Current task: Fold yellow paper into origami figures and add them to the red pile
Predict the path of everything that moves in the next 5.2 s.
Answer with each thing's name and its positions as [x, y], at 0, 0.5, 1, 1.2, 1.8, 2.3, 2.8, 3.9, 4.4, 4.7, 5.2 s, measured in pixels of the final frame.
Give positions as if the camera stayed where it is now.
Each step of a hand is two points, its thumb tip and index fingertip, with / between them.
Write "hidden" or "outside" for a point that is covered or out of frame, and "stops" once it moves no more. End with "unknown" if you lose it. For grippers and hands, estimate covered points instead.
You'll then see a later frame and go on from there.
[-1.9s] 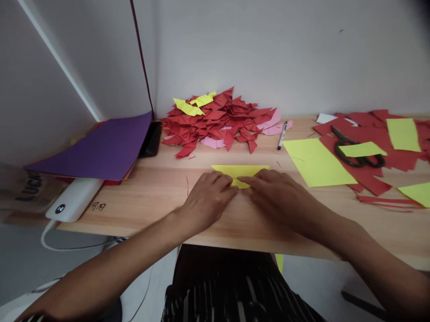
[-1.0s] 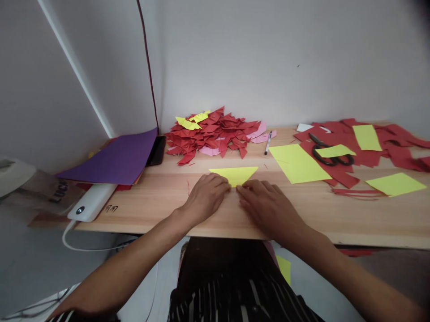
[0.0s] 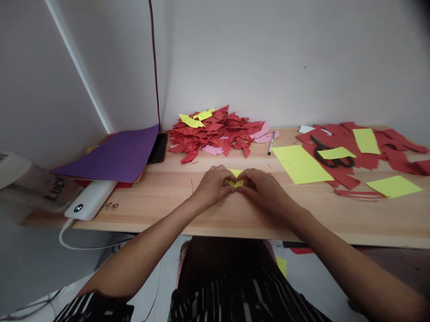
left hand: [234, 188]/[236, 183] [233, 186]/[237, 174] [236, 180]/[234, 184] [235, 183]/[233, 187] [232, 191]/[234, 183] [229, 197]/[233, 192] [229, 196]/[236, 187] [227, 198]/[235, 186] [230, 201]/[233, 190] [229, 198]/[234, 184] [224, 201]/[226, 189]
right hand: [240, 187]/[239, 183] [251, 178]/[242, 178] [247, 182]/[245, 182] [249, 180]/[248, 184] [247, 182]/[248, 186] [244, 178]/[247, 184] [242, 178]/[246, 183] [240, 177]/[243, 179] [236, 207]/[226, 185] [236, 203]/[233, 183] [241, 202]/[243, 181]

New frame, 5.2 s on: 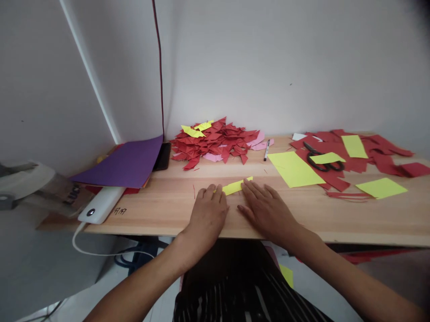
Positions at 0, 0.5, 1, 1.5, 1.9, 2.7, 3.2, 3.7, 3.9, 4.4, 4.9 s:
folded yellow paper: [232, 188] [234, 185] [234, 185] [237, 202] [243, 226] [236, 170] [236, 168] [239, 170] [238, 173] [238, 170] [238, 167]
left hand: [225, 204]/[226, 193] [234, 204]/[237, 189] [233, 204]/[237, 187] [236, 231]/[235, 210] [230, 243]/[241, 235] [239, 169]/[235, 167] [233, 165]/[233, 165] [234, 167]/[232, 166] [238, 169]/[237, 170] [232, 166]/[233, 167] [233, 162]/[232, 164]
right hand: [240, 205]/[242, 186] [238, 203]/[234, 184] [232, 203]/[231, 184] [269, 189]/[255, 178] [278, 190]/[260, 183] [239, 163]/[245, 171] [239, 162]/[250, 170] [244, 162]/[253, 172] [241, 166]/[248, 174] [242, 165]/[253, 173] [245, 162]/[254, 173]

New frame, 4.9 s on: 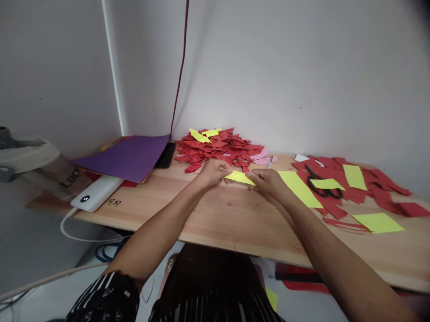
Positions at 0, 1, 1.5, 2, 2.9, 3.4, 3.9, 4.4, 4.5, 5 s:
folded yellow paper: [239, 177] [241, 176] [239, 186] [240, 183] [240, 183] [240, 182] [243, 183] [242, 181] stops
left hand: [235, 172]/[233, 174] [226, 168]/[241, 164] [236, 179]/[235, 185] [234, 179]/[235, 184] [235, 179]/[234, 184] [234, 177]/[233, 183] [240, 180]/[238, 184] [239, 181]/[235, 185] [238, 180]/[232, 184] [234, 179]/[230, 181]
right hand: [247, 173]/[254, 186] [248, 175]/[256, 184] [241, 181]/[244, 189] [245, 181]/[246, 189] [244, 180]/[247, 189] [245, 179]/[249, 187] [240, 185]/[246, 192] [242, 183]/[247, 192] stops

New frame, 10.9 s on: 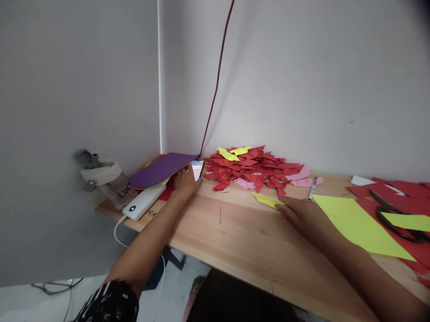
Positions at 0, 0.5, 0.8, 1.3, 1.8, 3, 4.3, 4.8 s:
black smartphone: [196, 171] [201, 182] stops
left hand: [201, 178]/[190, 164] [207, 194]/[197, 175] [227, 195]/[222, 177] [265, 203]/[268, 204] [263, 203]/[265, 204] [267, 204]/[267, 206] [268, 201]/[267, 206] [268, 197]/[263, 203]
right hand: [279, 205]/[287, 215] [278, 207]/[286, 217] [275, 209]/[284, 219] [275, 204]/[283, 215] [274, 202]/[279, 213] [274, 204]/[280, 215] [270, 200]/[276, 211] [271, 201]/[284, 214]

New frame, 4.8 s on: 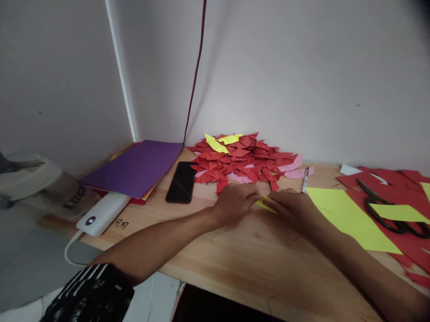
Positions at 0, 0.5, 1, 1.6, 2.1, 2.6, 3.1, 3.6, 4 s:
folded yellow paper: [263, 204] [262, 205] [260, 191] [261, 190] [254, 203] [250, 211] [252, 196] [249, 196] [255, 201]
left hand: [262, 197]/[256, 203] [261, 200]/[261, 203] [255, 184]/[251, 189] [255, 186]/[251, 190] [258, 195]/[256, 188] [260, 199]/[254, 191] [255, 204]/[260, 192] [253, 197]/[255, 194] [256, 198]/[254, 203]
right hand: [265, 200]/[278, 213] [264, 202]/[275, 217] [270, 194]/[283, 209] [277, 186]/[277, 200] [272, 195]/[268, 182] [266, 202]/[255, 198] [270, 196]/[260, 194] [266, 201]/[258, 197] [265, 200]/[261, 199]

